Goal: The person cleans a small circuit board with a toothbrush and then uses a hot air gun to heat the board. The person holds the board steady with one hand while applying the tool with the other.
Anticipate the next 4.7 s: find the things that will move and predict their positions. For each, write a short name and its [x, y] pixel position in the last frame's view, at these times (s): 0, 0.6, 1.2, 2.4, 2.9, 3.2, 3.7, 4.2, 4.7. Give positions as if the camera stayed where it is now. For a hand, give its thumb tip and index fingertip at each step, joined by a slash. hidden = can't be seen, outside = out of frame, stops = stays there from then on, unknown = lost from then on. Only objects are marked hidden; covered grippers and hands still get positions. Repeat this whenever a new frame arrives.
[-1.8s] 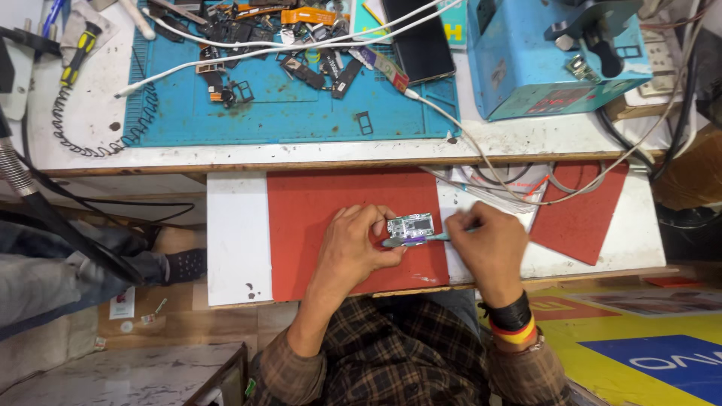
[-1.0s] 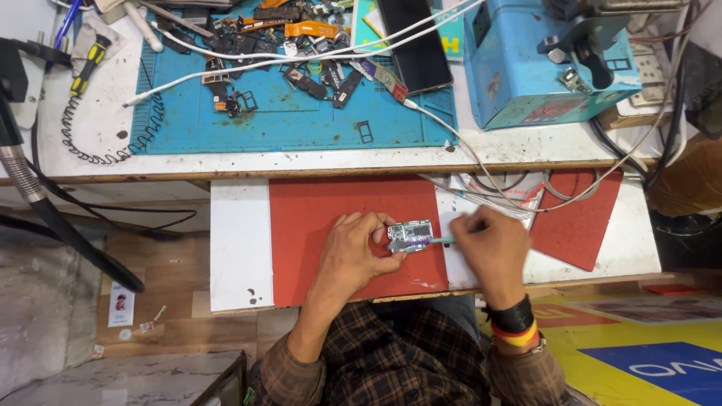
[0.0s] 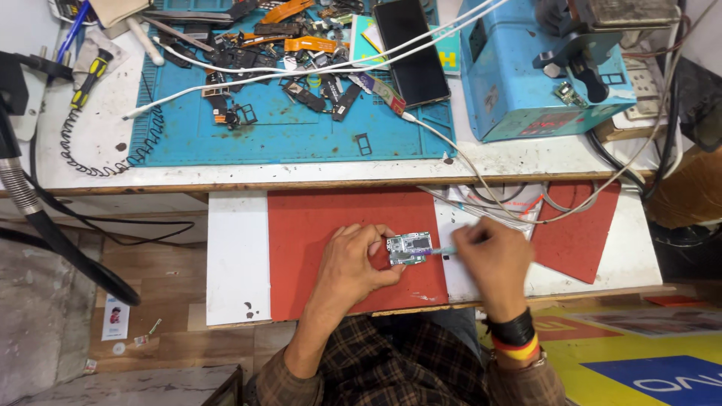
purple and teal toothbrush: [434, 250] [445, 241] [444, 242] [454, 243] [447, 244] [442, 246] [448, 240] [448, 234] [452, 232]
right hand: [462, 229]/[473, 243] [471, 221]/[481, 236] [471, 225]/[481, 234] [490, 224]/[498, 236] [481, 226]/[491, 240] [473, 226]/[484, 237] [479, 222]/[489, 230] [478, 216]/[488, 231] [485, 214]/[494, 228]

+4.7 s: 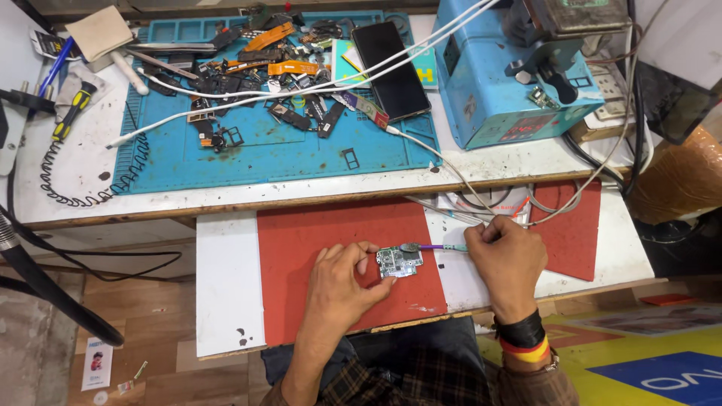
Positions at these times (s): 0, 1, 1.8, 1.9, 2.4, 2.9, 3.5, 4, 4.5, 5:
purple and teal toothbrush: [443, 247] [430, 253] [430, 261] [438, 256] [434, 260] [430, 262] [436, 254] [444, 248] stops
right hand: [474, 226]/[484, 240] [454, 229]/[469, 246] [461, 236]/[472, 247] [470, 232]/[479, 243] [463, 237]/[472, 248] [459, 239]/[471, 249] [469, 235]/[479, 244] [478, 230]/[488, 239] stops

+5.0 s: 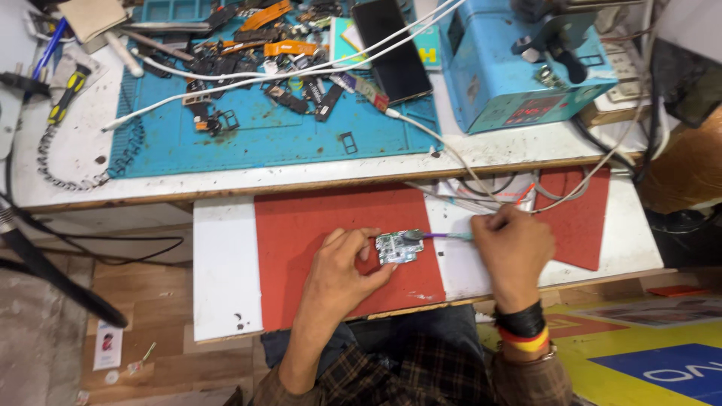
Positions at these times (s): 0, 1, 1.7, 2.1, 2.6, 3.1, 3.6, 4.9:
purple and teal toothbrush: [446, 236] [445, 236] [432, 238] [422, 245] [424, 244] [427, 245] [436, 241] [424, 245]
right hand: [480, 216]/[490, 228] [479, 216]/[489, 227] [462, 216]/[473, 225] [453, 219]/[464, 229] [453, 220]/[465, 229] [457, 221]/[468, 231] [464, 219]/[476, 231] [452, 221]/[465, 233]

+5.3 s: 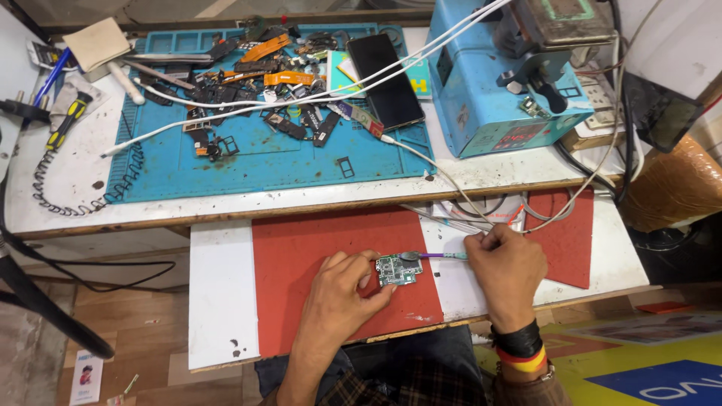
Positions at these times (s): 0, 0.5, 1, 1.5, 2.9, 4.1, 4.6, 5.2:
purple and teal toothbrush: [443, 255] [441, 255] [441, 256] [434, 265] [416, 269] [432, 258] [417, 271] [440, 264]
left hand: [391, 289]/[378, 262] [392, 288]/[378, 260] [390, 290]/[368, 282] [389, 287]/[370, 265] [388, 288]/[375, 263] [388, 291]/[356, 294] stops
right hand: [466, 239]/[477, 250] [474, 236]/[481, 247] [472, 236]/[483, 249] [468, 243]/[478, 256] [442, 242]/[462, 262] [456, 236]/[469, 252] [450, 241]/[463, 254] [469, 242]/[481, 255]

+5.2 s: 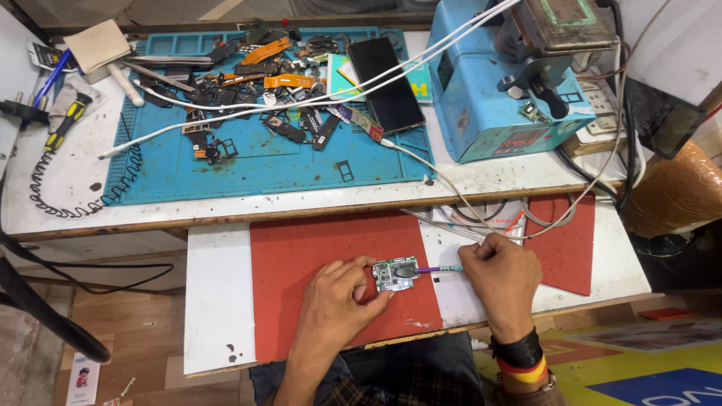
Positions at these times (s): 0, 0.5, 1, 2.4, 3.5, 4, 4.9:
purple and teal toothbrush: [439, 268] [425, 263] [411, 276] [413, 276] [443, 264] [433, 269] [441, 262]
left hand: [386, 295]/[354, 299] [385, 293]/[353, 297] [387, 292]/[361, 293] [391, 294]/[367, 288] [388, 295]/[356, 294] [389, 297]/[374, 268] [387, 296]/[373, 268]
right hand: [467, 247]/[480, 260] [452, 240]/[467, 256] [436, 250]/[452, 264] [439, 252]/[454, 266] [477, 244]/[484, 255] [460, 248]/[470, 260] [474, 241]/[482, 256]

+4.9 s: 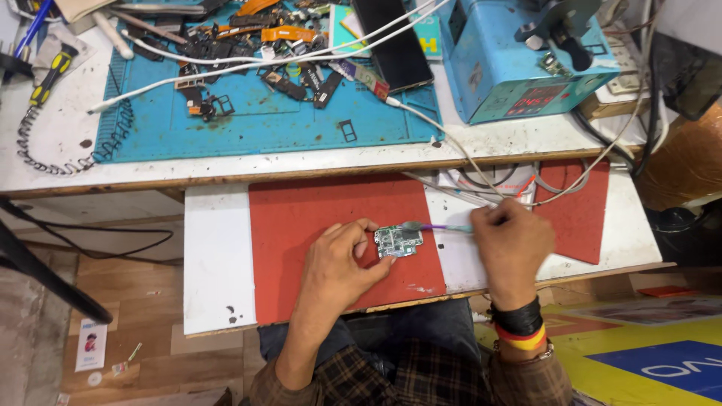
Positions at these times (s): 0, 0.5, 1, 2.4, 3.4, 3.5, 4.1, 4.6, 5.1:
purple and teal toothbrush: [444, 227] [437, 235] [433, 241] [436, 234] [434, 235] [423, 242] [425, 240] [425, 249] [441, 243]
left hand: [388, 259]/[374, 231] [388, 259]/[373, 231] [389, 259]/[374, 235] [386, 259]/[353, 261] [388, 262]/[356, 263] [388, 261]/[358, 259] [394, 261]/[379, 234] [391, 259]/[374, 236] [390, 262]/[371, 235]
right hand: [480, 205]/[488, 221] [465, 210]/[477, 223] [460, 216]/[471, 229] [465, 210]/[476, 224] [460, 212]/[472, 224] [451, 214]/[464, 228] [449, 212]/[464, 228] [457, 222]/[471, 237] [474, 217]/[483, 229]

